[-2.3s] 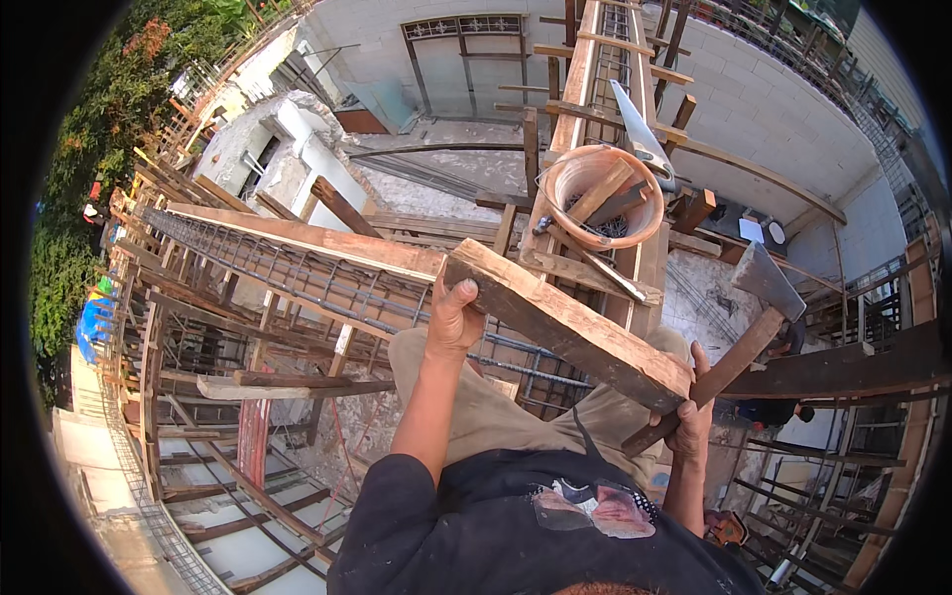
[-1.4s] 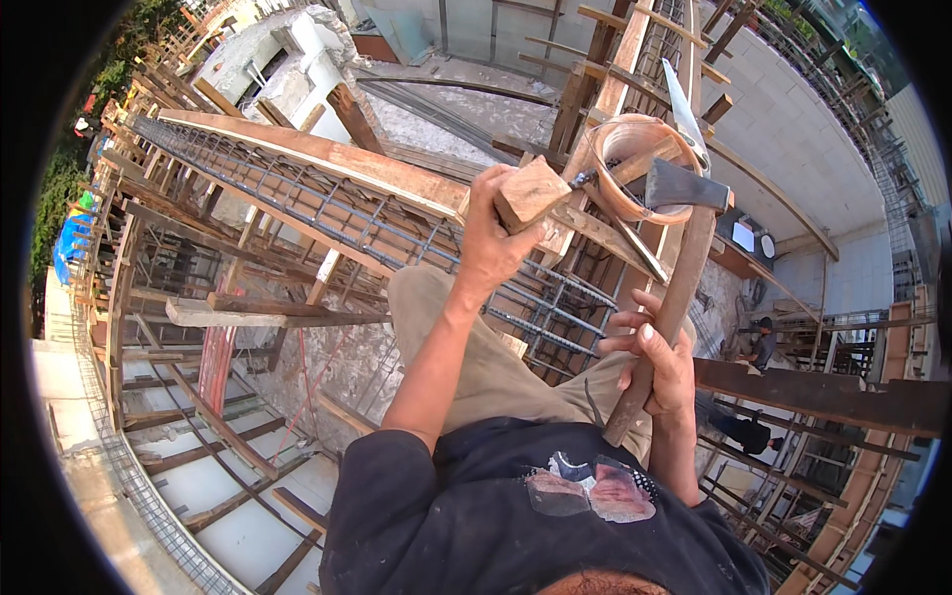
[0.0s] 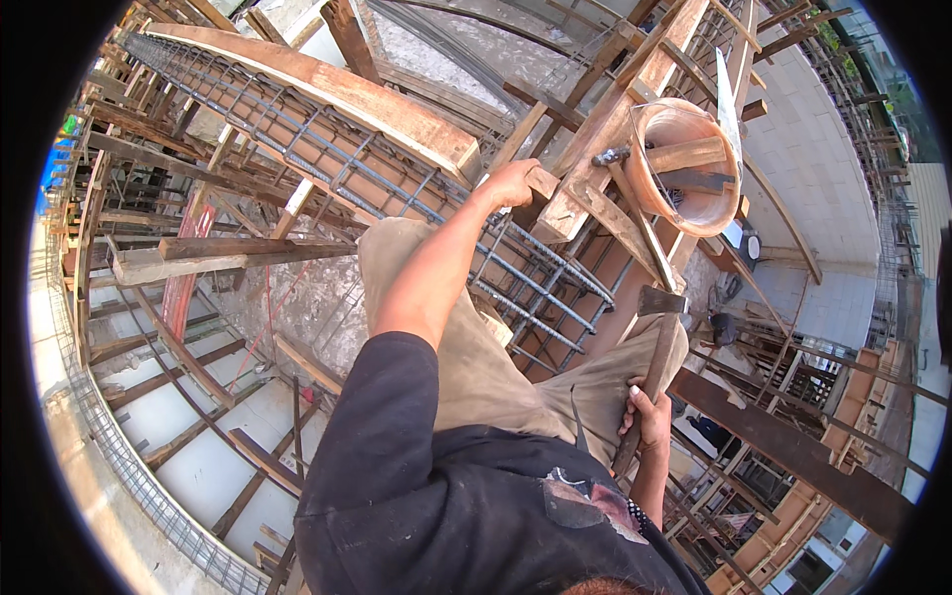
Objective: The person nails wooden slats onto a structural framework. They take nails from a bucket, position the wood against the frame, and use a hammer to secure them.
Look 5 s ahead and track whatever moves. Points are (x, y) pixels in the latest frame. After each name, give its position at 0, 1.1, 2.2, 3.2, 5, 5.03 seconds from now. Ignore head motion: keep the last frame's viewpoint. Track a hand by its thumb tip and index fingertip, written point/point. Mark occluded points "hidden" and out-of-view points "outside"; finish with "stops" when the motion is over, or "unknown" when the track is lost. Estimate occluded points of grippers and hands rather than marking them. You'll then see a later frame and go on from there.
short wooden block: (535, 195) (548, 220) (543, 215) (537, 218) (541, 210) (543, 209)
wooden-handled hatchet: (659, 361) (664, 358) (661, 355) (649, 353) (608, 283) (615, 281)
left hand: (528, 204)/(538, 170) (544, 233)/(565, 207) (537, 233)/(556, 206) stops
right hand: (633, 389)/(631, 384) (646, 379)/(641, 379) (644, 378)/(637, 381) (645, 383)/(631, 385) (589, 332)/(598, 309) (593, 331)/(603, 306)

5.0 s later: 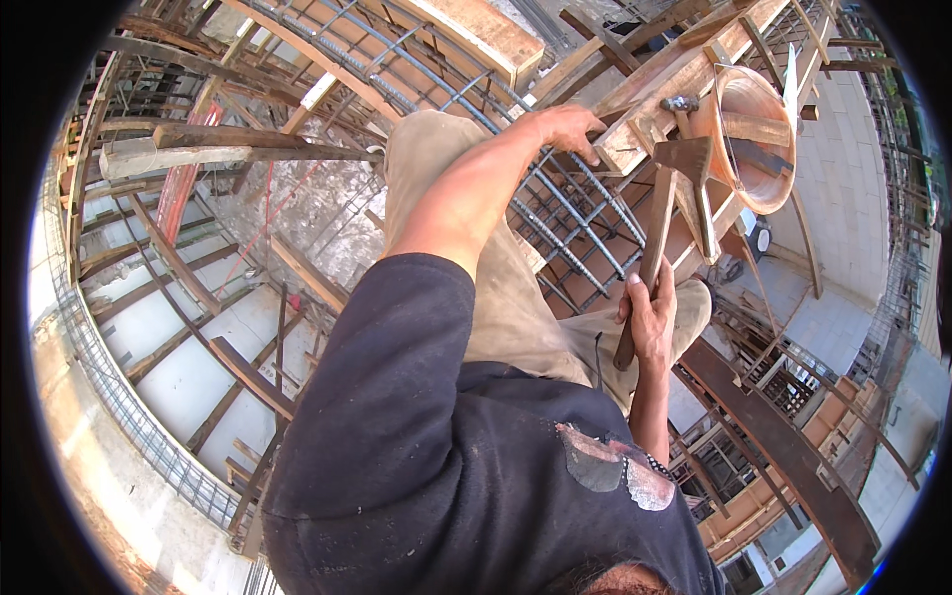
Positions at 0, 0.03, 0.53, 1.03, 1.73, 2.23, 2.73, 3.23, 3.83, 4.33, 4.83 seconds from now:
wooden-handled hatchet: (657, 231) (666, 231) (654, 237) (652, 225) (728, 255) (714, 243) (793, 322) (803, 328) (638, 222) (638, 217) (675, 207)
right hand: (629, 277)/(640, 255) (634, 277)/(646, 253) (632, 281)/(638, 260) (632, 274)/(646, 250) (664, 283)/(676, 274) (665, 275)/(673, 272) (703, 289)/(707, 280) (708, 293)/(714, 278) (647, 256)/(645, 265) (633, 258)/(634, 270) (662, 260)/(656, 265)

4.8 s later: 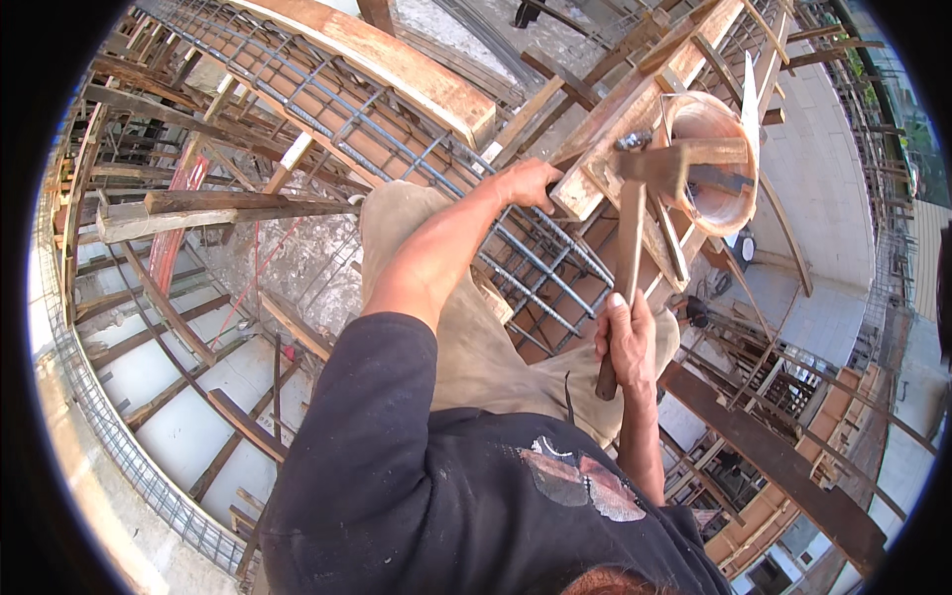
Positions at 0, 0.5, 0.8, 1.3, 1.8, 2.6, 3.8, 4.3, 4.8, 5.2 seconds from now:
wooden-handled hatchet: (629, 245) (696, 234) (601, 265) (612, 249) (635, 235) (598, 265) (764, 217) (754, 127) (736, 112) (747, 111)
left hand: (546, 207)/(561, 181) (540, 212)/(553, 187) (553, 215)/(566, 189) (546, 210)/(558, 185) (546, 211)/(561, 185) (551, 217)/(564, 191) (522, 180)/(515, 170) (511, 186)/(508, 184) stops
right hand: (620, 299)/(616, 303) (665, 302)/(656, 297) (598, 304)/(600, 313) (614, 294)/(612, 306) (635, 298)/(631, 308) (601, 303)/(605, 317) (753, 249)/(757, 245) (755, 146)/(759, 152) (739, 142)/(749, 139) (715, 194)/(709, 189)

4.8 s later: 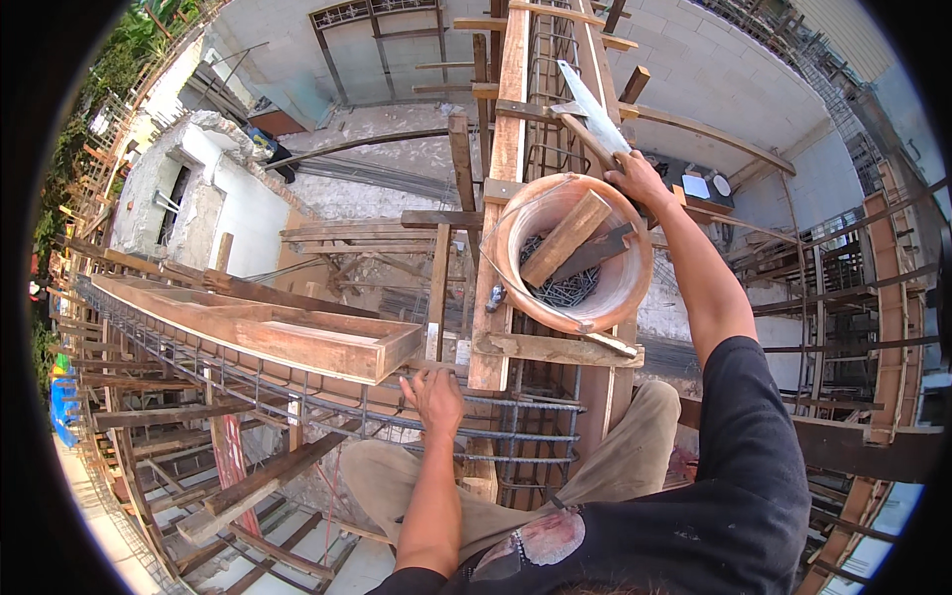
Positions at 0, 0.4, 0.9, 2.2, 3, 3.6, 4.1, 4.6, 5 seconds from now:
wooden-handled hammer: (583, 333) (583, 333) (583, 333) (583, 333) (583, 333) (557, 312) (548, 319) (523, 343) (485, 151)
small bunch of nails: hidden hidden hidden (596, 301) (465, 449) (372, 471) (376, 462) (316, 427) (220, 271)
left hand: (453, 378)/(450, 375) (448, 381)/(445, 378) (453, 379)/(451, 378) (463, 376)/(451, 359) (468, 458)/(466, 430) (374, 473)/(374, 462) (382, 468)/(380, 455) (318, 430)/(317, 420) (217, 270)/(214, 265)
right hand: (611, 174)/(619, 157) (605, 275)/(599, 271) (589, 284)/(592, 283) (595, 287)/(593, 293) (601, 369)/(610, 338) (601, 332)/(605, 306) (594, 345)/(599, 322) (571, 373)/(576, 355) (481, 229)/(491, 211)

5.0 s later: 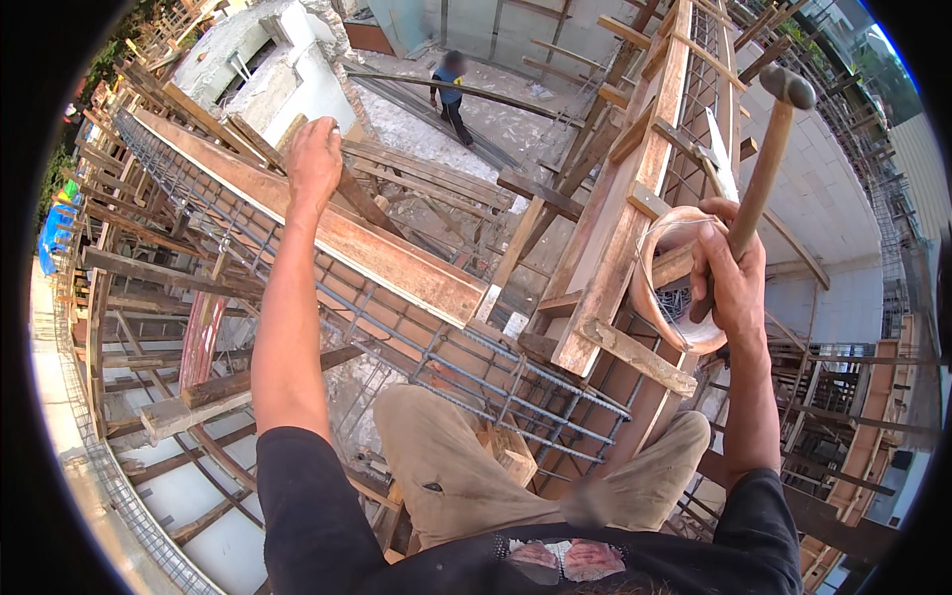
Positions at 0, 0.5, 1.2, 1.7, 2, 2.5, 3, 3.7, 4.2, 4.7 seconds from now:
wooden-handled hammer: (759, 181) (608, 89) (600, 111) (597, 115) (598, 114) (600, 117) (605, 124) (381, 58) (317, 117) (296, 86)
left hand: (335, 130)/(331, 123) (341, 106)/(333, 106) (354, 134)/(353, 143) (352, 154)/(349, 159) (352, 157)/(348, 160) (350, 163)/(345, 160) (359, 160)/(353, 159) (364, 138)/(361, 137) (354, 113)/(343, 120) (341, 108)/(349, 114)
right hand: (700, 230)/(698, 217) (610, 114)/(625, 103) (623, 143)/(622, 131) (618, 152)/(617, 136) (620, 153)/(616, 136) (625, 161)/(623, 145) (630, 159)/(632, 147) (408, 75)/(400, 78) (301, 158)/(284, 168) (265, 120)/(272, 141)

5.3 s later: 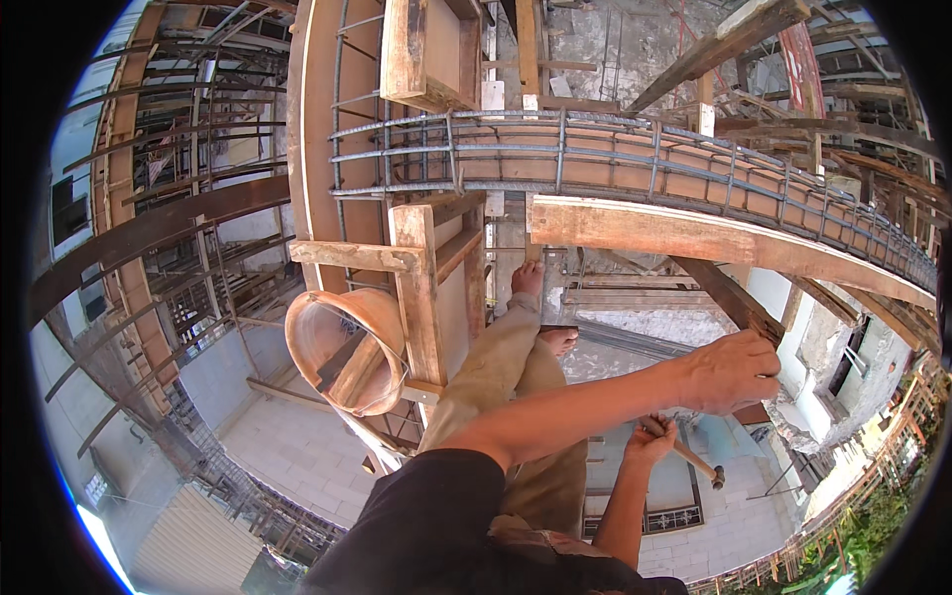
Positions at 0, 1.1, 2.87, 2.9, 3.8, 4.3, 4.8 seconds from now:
wooden-handled hammer: (687, 454) (605, 326) (541, 259) (543, 262) (535, 243) (552, 244) (542, 255)
small bunch of nails: hidden hidden (493, 233) (493, 228) (491, 201) stops
left hand: (745, 393)/(754, 386) (548, 205)/(550, 205) (502, 228)/(500, 226) (500, 223)/(498, 222) (487, 201)/(491, 199) (483, 194)/(486, 192) (482, 195)/(485, 194)
right hand: (676, 420)/(668, 417) (580, 328)/(576, 335) (533, 280)/(537, 275) (536, 284)/(541, 279) (522, 271)/(528, 267) (519, 262)/(524, 265) (515, 263)/(519, 264)

